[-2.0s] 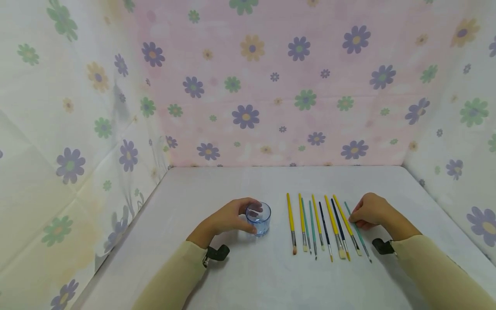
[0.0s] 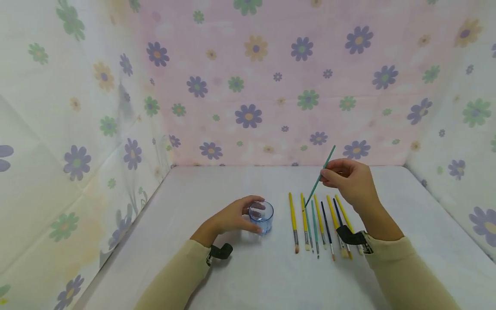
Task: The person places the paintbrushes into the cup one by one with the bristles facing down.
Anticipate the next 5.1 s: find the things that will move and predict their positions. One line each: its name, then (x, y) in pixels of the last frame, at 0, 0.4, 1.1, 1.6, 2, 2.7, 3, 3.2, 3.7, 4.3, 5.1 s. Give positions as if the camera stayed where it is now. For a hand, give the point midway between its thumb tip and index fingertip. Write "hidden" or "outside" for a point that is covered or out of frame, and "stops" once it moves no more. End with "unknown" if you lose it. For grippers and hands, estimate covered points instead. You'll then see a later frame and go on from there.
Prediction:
thin teal paintbrush: (319, 178) (296, 181) (276, 198) (271, 205) (272, 204) (266, 200) stops
right hand: (318, 170) (296, 177) (276, 191) (270, 197) (270, 198) (273, 195) (278, 192) (283, 189) (297, 183) (319, 185) (334, 198)

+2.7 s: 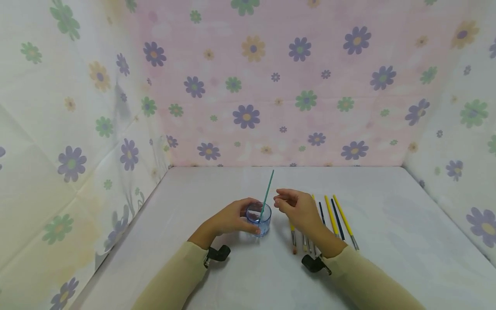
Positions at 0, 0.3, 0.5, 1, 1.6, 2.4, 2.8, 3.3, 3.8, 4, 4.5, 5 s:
right hand: (271, 196) (276, 192) (281, 189) (295, 184) (317, 186) (332, 198) (339, 209) (340, 213) (338, 214) (339, 214) (340, 217) (340, 211)

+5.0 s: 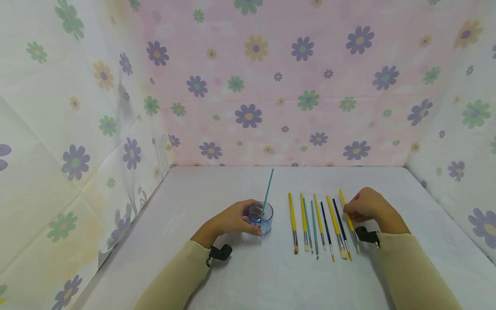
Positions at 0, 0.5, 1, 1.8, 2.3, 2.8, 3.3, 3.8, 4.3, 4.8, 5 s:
yellow paintbrush: (350, 220) (346, 208) (336, 196) (321, 181) (312, 178) (302, 178) (284, 192) (278, 199) (274, 205) stops
right hand: (342, 210) (339, 200) (330, 188) (316, 176) (308, 174) (298, 178) (281, 190) (275, 196) stops

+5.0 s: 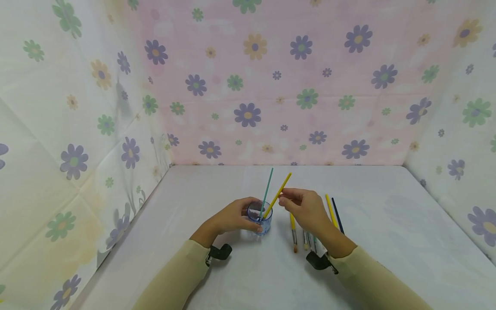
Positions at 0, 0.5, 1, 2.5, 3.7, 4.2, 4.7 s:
right hand: (273, 196) (277, 193) (287, 186) (329, 201) (333, 214) (336, 216) (338, 215)

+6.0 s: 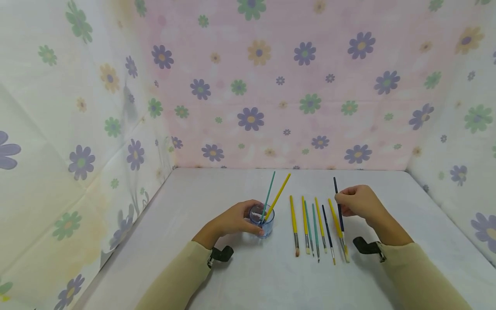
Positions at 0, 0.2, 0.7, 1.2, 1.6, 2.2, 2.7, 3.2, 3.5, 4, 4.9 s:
dark navy paintbrush: (339, 209) (336, 205) (327, 195) (316, 190) (300, 186) (285, 194) (278, 201) (275, 202) stops
right hand: (331, 196) (328, 192) (321, 182) (314, 179) (300, 179) (285, 186) (278, 194) (275, 197) (275, 196) (280, 195) (325, 190)

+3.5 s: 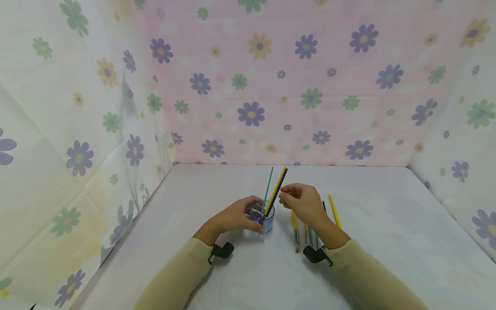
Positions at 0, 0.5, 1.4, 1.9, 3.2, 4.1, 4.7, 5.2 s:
right hand: (276, 193) (281, 191) (326, 187) (335, 198) (331, 212) stops

